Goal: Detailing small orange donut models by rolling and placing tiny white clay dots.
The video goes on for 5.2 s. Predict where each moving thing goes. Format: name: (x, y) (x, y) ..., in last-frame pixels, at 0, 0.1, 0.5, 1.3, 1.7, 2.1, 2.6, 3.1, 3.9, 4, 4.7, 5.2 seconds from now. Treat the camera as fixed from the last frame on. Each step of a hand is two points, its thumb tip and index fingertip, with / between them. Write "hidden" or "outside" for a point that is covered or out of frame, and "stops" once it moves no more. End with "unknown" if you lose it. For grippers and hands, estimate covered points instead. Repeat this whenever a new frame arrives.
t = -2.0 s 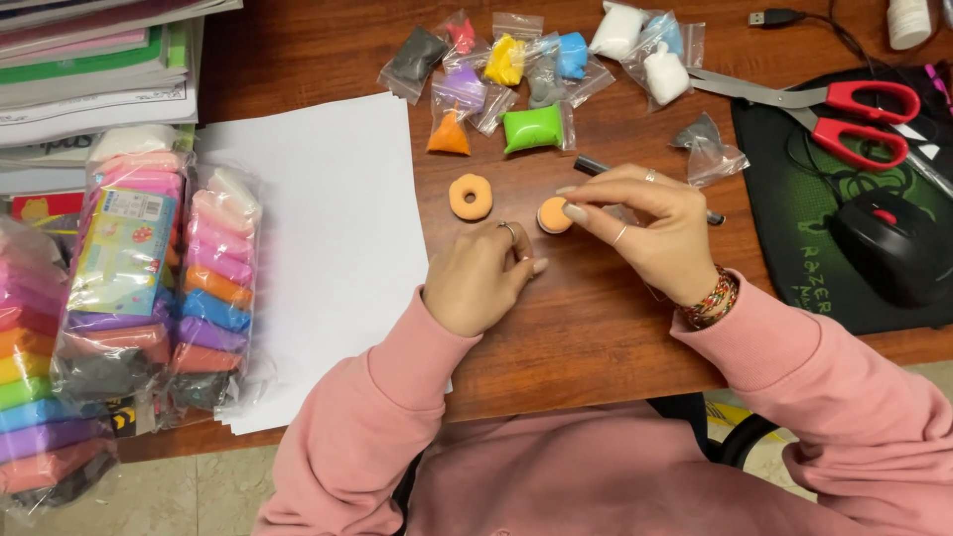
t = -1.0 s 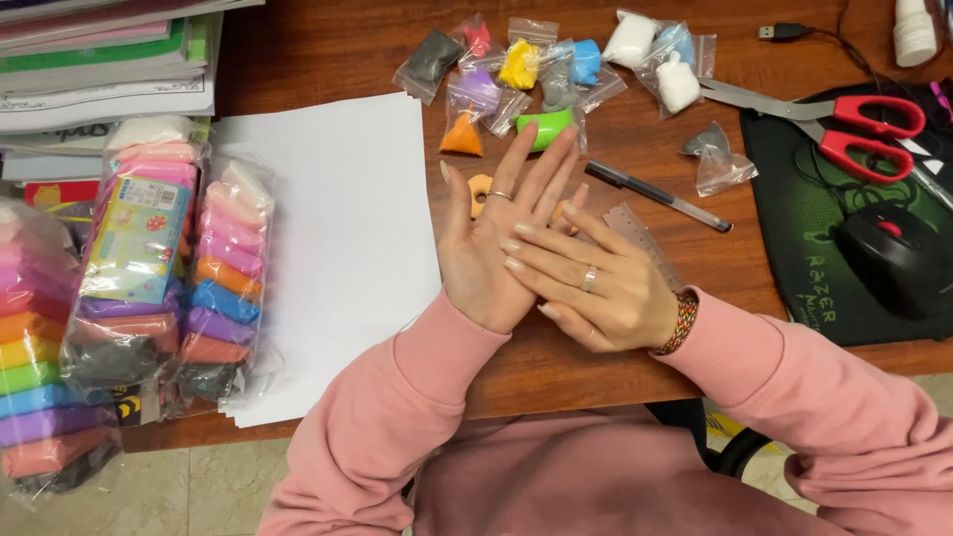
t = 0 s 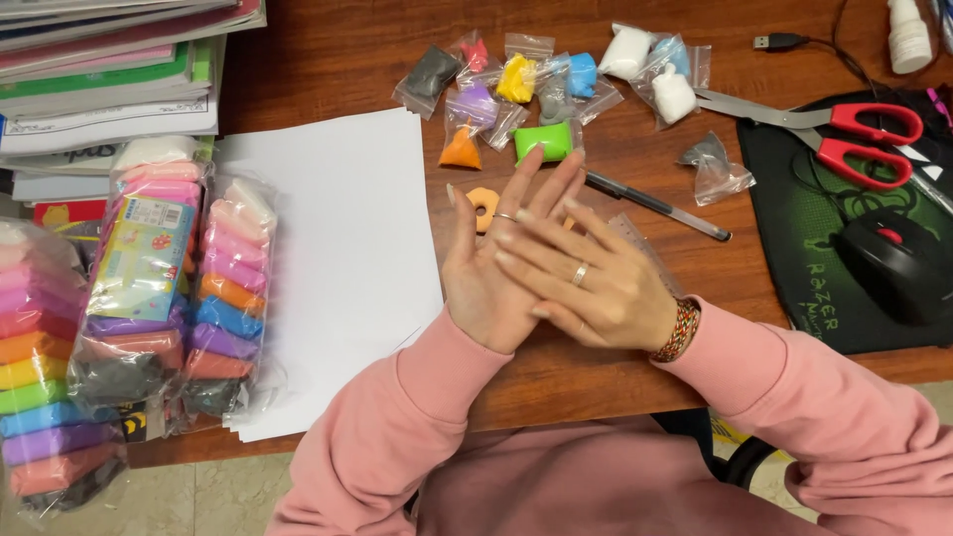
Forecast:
tiny white clay ball: hidden hidden hidden hidden (519, 266) (517, 263) (515, 259) (515, 263) (515, 271) (518, 274) (589, 234) (594, 250)
left hand: (453, 188)/(539, 149) (450, 188)/(534, 149) (444, 189)/(528, 147) (456, 192)/(539, 153) (452, 190)/(535, 151) (452, 190)/(534, 151) (460, 189)/(540, 153) (456, 187)/(538, 151) (467, 195)/(538, 167) (472, 196)/(539, 172) (431, 187)/(496, 148) (500, 195)/(528, 224)
right hand: (531, 310)/(504, 268) (548, 303)/(517, 263) (549, 317)/(515, 282) (537, 310)/(512, 252) (546, 320)/(520, 261) (544, 333)/(514, 277) (542, 310)/(513, 250) (538, 327)/(507, 272) (519, 282)/(511, 257) (518, 281)/(513, 261) (595, 223)/(573, 236) (598, 238)/(575, 254)

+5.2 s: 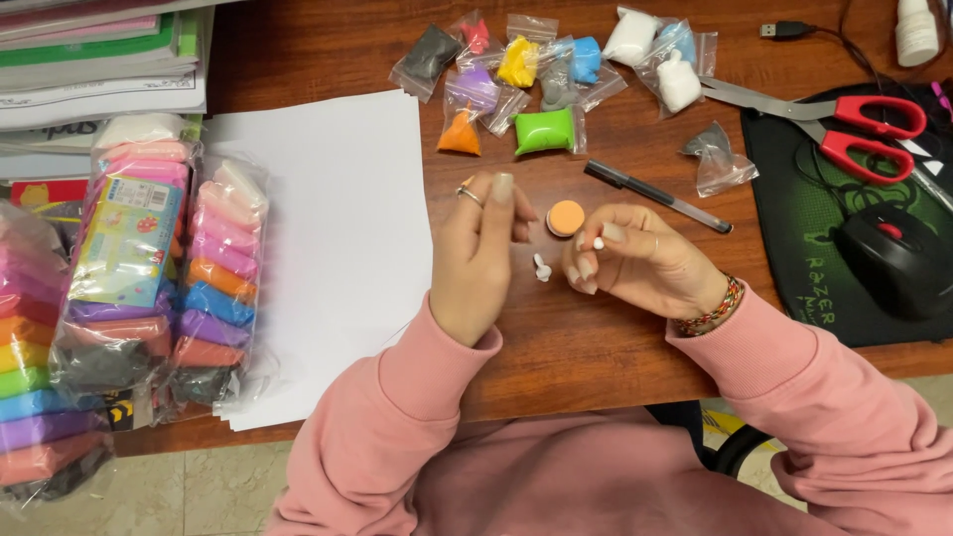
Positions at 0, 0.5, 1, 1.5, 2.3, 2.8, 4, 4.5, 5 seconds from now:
small white clay scrap: (542, 268) (545, 268) (508, 203) (508, 191) hidden hidden (583, 236) stops
left hand: (505, 185)/(532, 215) (560, 278)/(530, 274) (521, 198)/(499, 220) (526, 186)/(517, 164) (549, 203)/(547, 185) (586, 242)/(568, 214) (589, 238)/(576, 258) (585, 237)/(568, 238) (589, 242)/(569, 239)
right hand: (603, 231)/(579, 246) (605, 230)/(583, 244) (579, 252)/(569, 250) (531, 273)/(530, 274) (536, 266)/(533, 254) (566, 262)/(590, 256) (601, 217)/(591, 245) (592, 216)/(587, 244) (591, 221)/(586, 249)

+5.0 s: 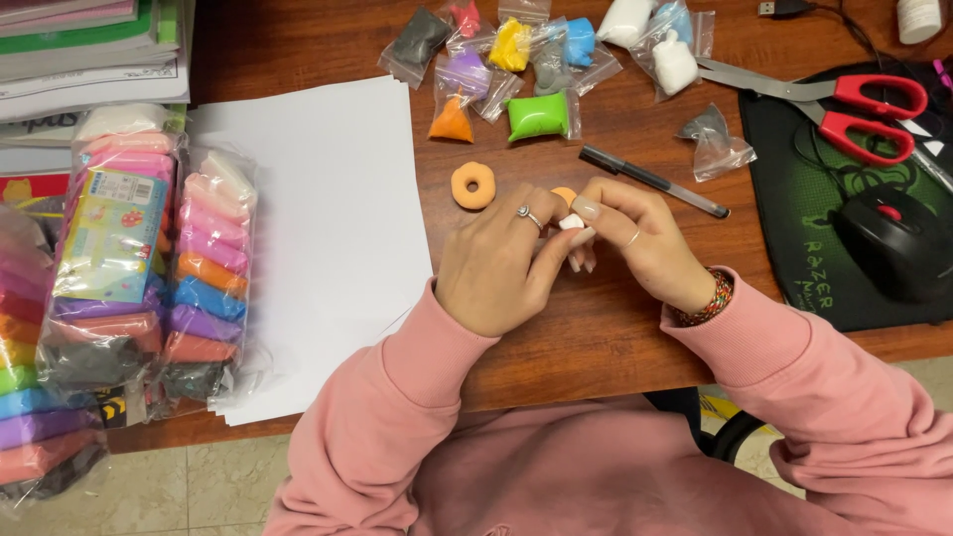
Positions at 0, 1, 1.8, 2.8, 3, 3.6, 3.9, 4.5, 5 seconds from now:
left hand: (579, 229)/(559, 226) (513, 209)/(500, 229) (507, 172)/(507, 155) (462, 164)/(549, 130) (441, 163)/(524, 119) (436, 166)/(519, 122) (439, 168)/(525, 124) (439, 168)/(526, 127) (446, 167)/(533, 129)
right hand: (582, 207)/(577, 236) (604, 171)/(587, 182) (564, 214)/(559, 204) (524, 289)/(491, 241) (539, 315)/(498, 277) (541, 309)/(499, 270) (544, 301)/(502, 266) (548, 298)/(508, 260) (538, 282)/(504, 242)

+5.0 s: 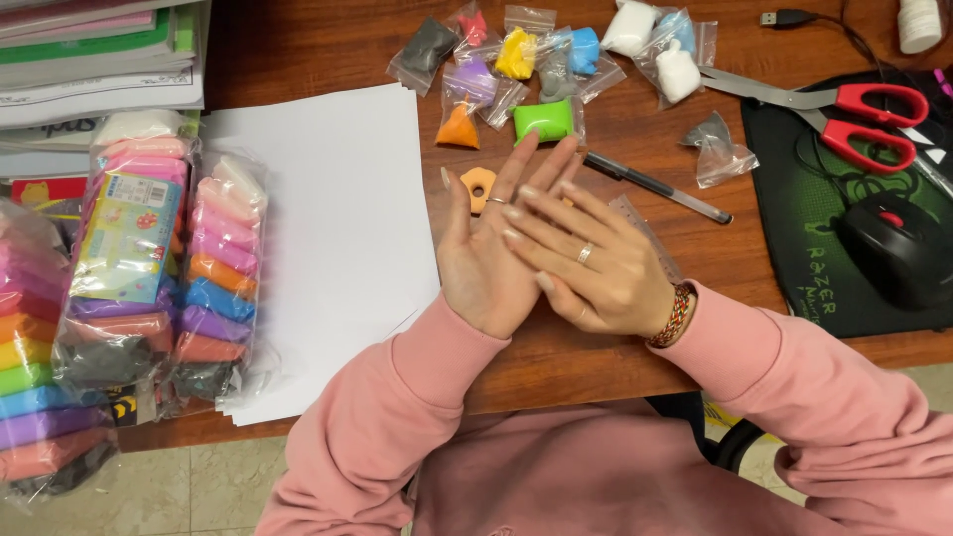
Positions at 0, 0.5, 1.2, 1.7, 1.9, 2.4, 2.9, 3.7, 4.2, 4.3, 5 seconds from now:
left hand: (450, 172)/(535, 134) (453, 173)/(535, 136) (447, 174)/(523, 139) (476, 179)/(560, 147) (461, 174)/(551, 137) (452, 171)/(543, 133) (443, 170)/(534, 128) stops
right hand: (540, 284)/(506, 244) (548, 293)/(511, 262) (554, 279)/(517, 256) (535, 259)/(525, 249) (526, 288)/(516, 255) (528, 278)/(505, 243) (543, 292)/(513, 264) (527, 274)/(502, 236) (539, 293)/(507, 262) (526, 286)/(498, 249) (530, 278)/(503, 236)

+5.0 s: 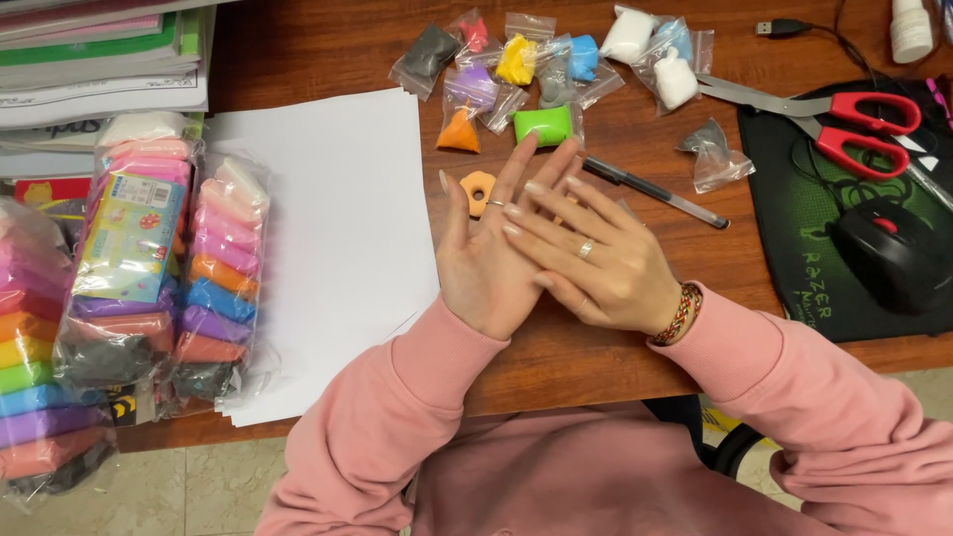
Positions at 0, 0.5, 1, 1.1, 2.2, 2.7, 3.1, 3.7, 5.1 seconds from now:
tiny white clay ball: hidden hidden hidden hidden hidden hidden (515, 236) hidden (593, 188)
left hand: (449, 175)/(534, 137) (443, 175)/(529, 133) (445, 175)/(530, 135) (442, 174)/(526, 132) (445, 174)/(529, 133) (448, 173)/(530, 134) (449, 173)/(532, 135) (450, 175)/(534, 136) (469, 171)/(512, 131)
right hand: (532, 283)/(506, 241) (540, 304)/(506, 267) (538, 281)/(509, 239) (552, 294)/(516, 260) (541, 304)/(507, 266) (527, 301)/(503, 231) (531, 291)/(516, 220) (535, 306)/(504, 254) (601, 180)/(580, 185)

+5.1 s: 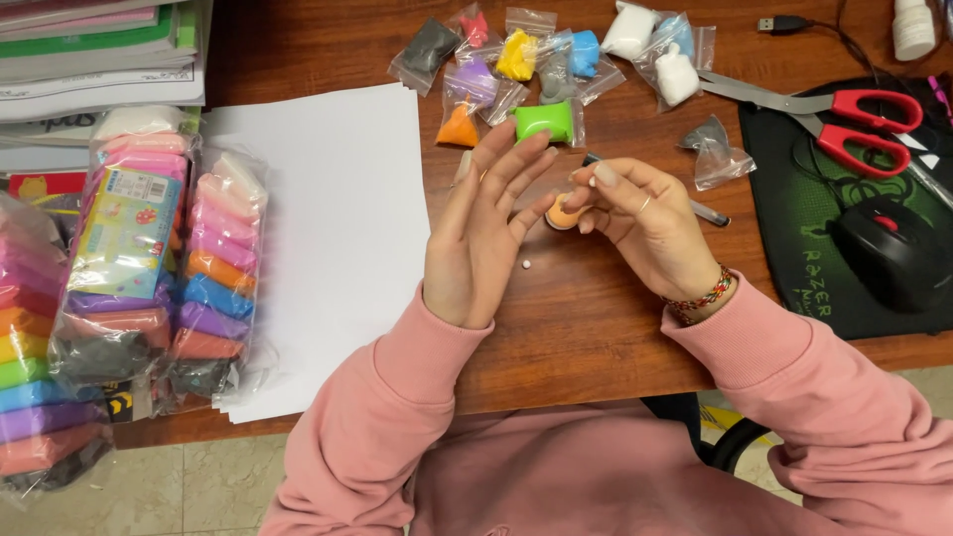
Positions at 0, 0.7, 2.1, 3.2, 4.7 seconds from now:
tiny white clay ball: (593, 182) hidden (560, 257) stops
left hand: (469, 163)/(512, 124) (427, 155)/(467, 112) (505, 249)/(466, 256) (462, 248)/(451, 265) (504, 210)/(506, 205)
right hand: (601, 174)/(580, 178) (530, 251)/(538, 244) (595, 212)/(584, 195) (546, 242)/(535, 246) (605, 193)/(586, 198)

